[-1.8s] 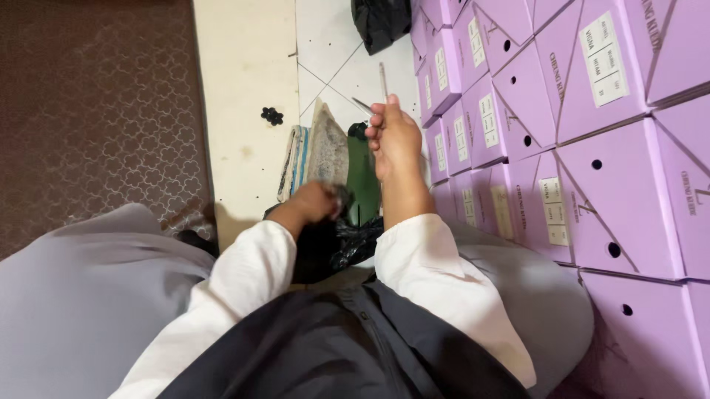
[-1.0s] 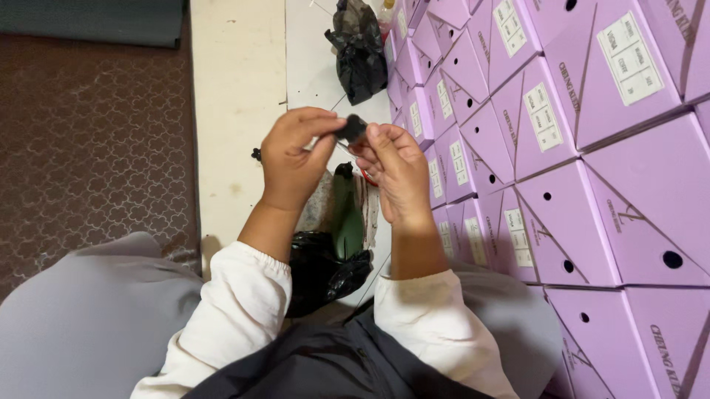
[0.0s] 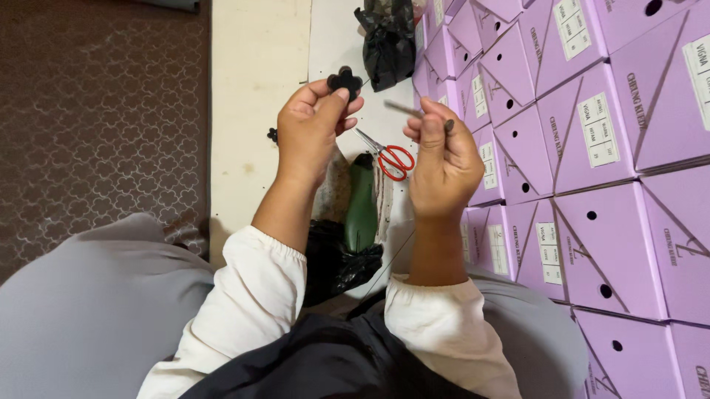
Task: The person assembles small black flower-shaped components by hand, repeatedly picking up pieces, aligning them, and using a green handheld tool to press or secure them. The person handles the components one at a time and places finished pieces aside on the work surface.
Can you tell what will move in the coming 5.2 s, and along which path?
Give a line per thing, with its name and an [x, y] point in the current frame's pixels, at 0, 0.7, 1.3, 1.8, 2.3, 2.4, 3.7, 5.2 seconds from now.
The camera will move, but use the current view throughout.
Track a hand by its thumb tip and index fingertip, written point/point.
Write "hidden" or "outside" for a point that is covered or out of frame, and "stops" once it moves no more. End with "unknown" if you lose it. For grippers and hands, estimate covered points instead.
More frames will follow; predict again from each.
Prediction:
metal hole punch rod: [419, 114] [377, 109] [373, 119] [375, 120] [347, 166] [344, 170] [337, 166] [340, 173]
black flower-shaped piece: [345, 84] [355, 86] [354, 94] [351, 104] [333, 165] stops
left hand: [342, 90]/[345, 83] [349, 91]/[354, 88] [343, 97]/[353, 98] [346, 106]/[351, 106] [335, 167]/[338, 164] [334, 170]/[338, 167] [326, 180]/[316, 165] [324, 180]/[320, 170]
right hand: [435, 120]/[429, 103] [386, 125]/[385, 112] [375, 127]/[376, 116] [378, 127]/[378, 117] [353, 166]/[349, 164] [351, 170]/[347, 168] [343, 169]/[341, 166] [342, 176]/[342, 173]

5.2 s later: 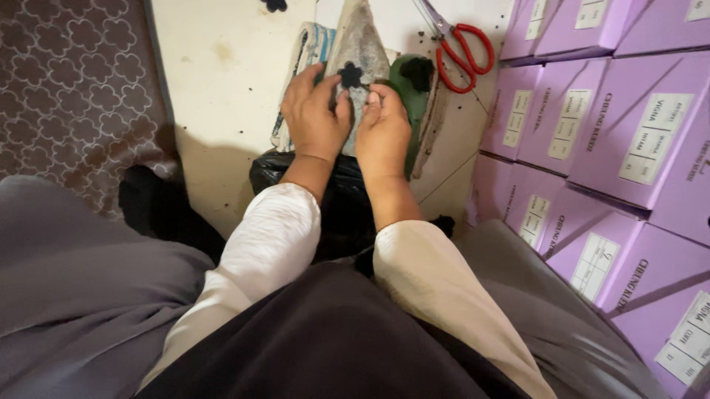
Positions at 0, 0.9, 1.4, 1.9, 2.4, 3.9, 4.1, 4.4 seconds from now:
left hand: [344, 96]/[337, 79] [348, 92]/[343, 72] [346, 69]/[349, 69] [346, 72]/[341, 73] [348, 77]/[344, 81] [348, 89]/[347, 78] [345, 90]/[340, 69] [342, 95]/[341, 76]

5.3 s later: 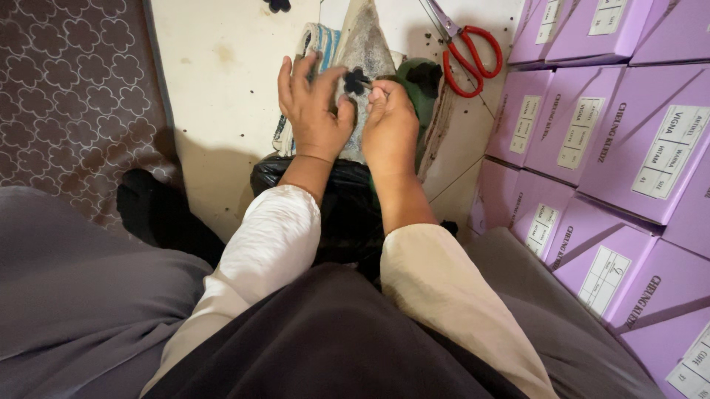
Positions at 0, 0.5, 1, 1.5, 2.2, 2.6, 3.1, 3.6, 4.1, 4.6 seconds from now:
metal hole punch rod: [369, 84] [370, 86] [371, 84] [371, 84] [369, 83] [371, 81] [373, 79] [376, 71] [365, 78] [365, 77]
green plastic shoe last: [420, 102] [420, 102] [420, 102] [420, 102] [420, 102] [420, 102] [420, 102] [414, 108] [440, 50] [402, 42]
left hand: [343, 100]/[342, 73] [349, 102]/[350, 82] [348, 100]/[344, 82] [348, 98]/[346, 81] [336, 99]/[317, 76] [369, 90]/[366, 72] [365, 85]/[371, 73] [371, 74]/[372, 64] [368, 74]/[368, 65] [364, 75]/[364, 67]
right hand: [376, 90]/[375, 84] [378, 90]/[377, 85] [380, 89]/[379, 83] [378, 89]/[377, 83] [375, 87]/[375, 82] [371, 86]/[373, 80] [390, 105]/[419, 88] [386, 150]/[417, 125] [373, 125]/[459, 79] [358, 122]/[445, 65]

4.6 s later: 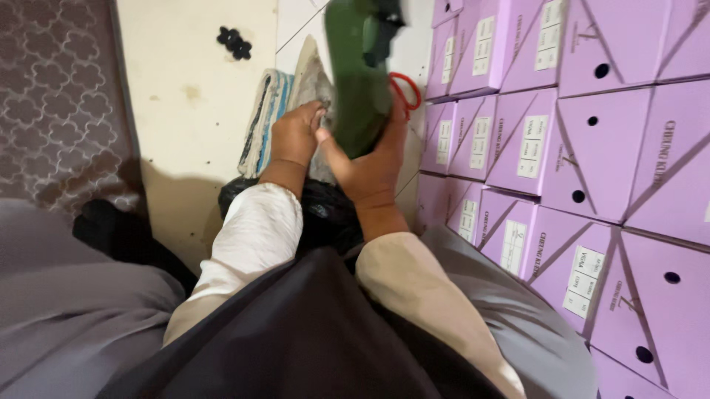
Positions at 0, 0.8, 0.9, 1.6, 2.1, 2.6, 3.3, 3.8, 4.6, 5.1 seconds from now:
metal hole punch rod: [324, 110] hidden hidden [323, 108] [322, 108] [323, 108] [321, 112] [324, 117] [328, 125] [339, 97]
black flower-shaped piece: [316, 115] [316, 115] [316, 115] [316, 115] [316, 115] [316, 115] [316, 115] [316, 115] [314, 114] [321, 73]
green plastic shoe last: [359, 75] [326, 110] [328, 110] [353, 85] [362, 89] [352, 93] [398, 169] stops
left hand: [323, 108]/[322, 102] [319, 112]/[318, 111] [316, 109]/[315, 113] [322, 109]/[323, 105] [320, 112]/[321, 105] [323, 111]/[322, 105] [321, 115]/[322, 108] [316, 124]/[307, 91] [306, 122]/[307, 114] [319, 81]/[308, 60]
right hand: [326, 138]/[386, 94] [320, 156]/[358, 114] [319, 160]/[357, 121] [329, 136]/[379, 101] [336, 141]/[385, 104] [327, 141]/[385, 102] [381, 165]/[400, 168] [367, 140]/[405, 123] [325, 131]/[323, 123] [337, 105]/[339, 95]

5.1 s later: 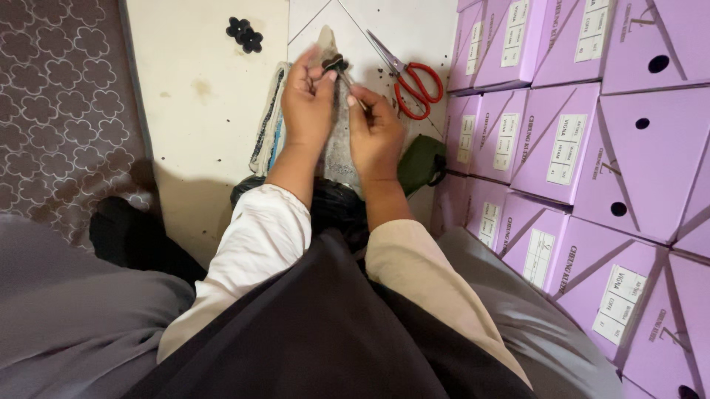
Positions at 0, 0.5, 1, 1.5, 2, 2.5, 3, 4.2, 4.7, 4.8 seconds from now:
metal hole punch rod: [354, 92] [354, 84] [338, 90] [358, 115] [411, 107] [472, 135] [544, 241] [495, 221] [485, 214] [482, 208]
black flower-shaped piece: [335, 65] [343, 66] [299, 47] [246, 49] stops
left hand: [332, 74]/[321, 51] [333, 72]/[337, 62] [294, 52]/[286, 41] [246, 56]/[213, 51] [359, 233]/[360, 232] [313, 248]/[319, 226] [297, 246]/[299, 228] [291, 242]/[286, 232] stops
right hand: [351, 100]/[354, 89] [359, 95]/[353, 103] [346, 97]/[334, 116] [357, 114]/[341, 127] [401, 104]/[392, 100] [454, 158]/[437, 140] [520, 266]/[511, 228] [479, 245]/[456, 211] [469, 235]/[448, 204] [465, 230]/[443, 199]

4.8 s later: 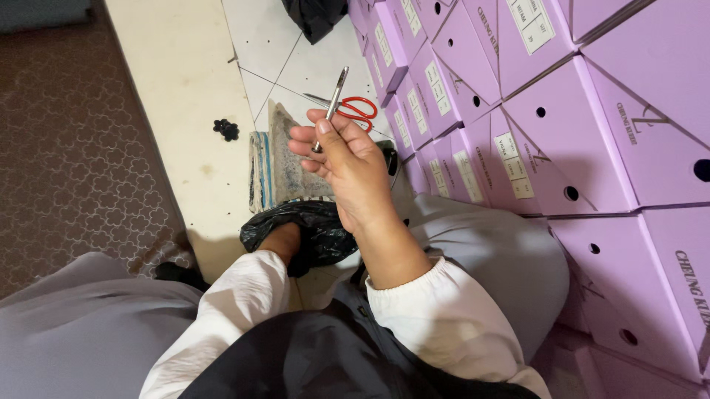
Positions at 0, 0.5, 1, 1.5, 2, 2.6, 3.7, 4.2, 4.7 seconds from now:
metal hole punch rod: [332, 109] [358, 131] [325, 128] [332, 127] [344, 127] [326, 164] [306, 143] stops
black flower-shaped piece: hidden hidden [297, 136] [303, 133] [311, 127] [277, 172] [287, 143] stops
left hand: [298, 249]/[290, 249] [296, 192]/[305, 191] [276, 129]/[302, 118] [284, 124]/[304, 114] [303, 130]/[303, 129] [276, 165]/[275, 166] [284, 151]/[283, 145] stops
right hand: [324, 124]/[311, 117] [329, 134]/[339, 133] [299, 148]/[306, 124] [316, 133]/[319, 124] [324, 130]/[325, 121] [328, 159]/[323, 157] [296, 140]/[296, 133] stops

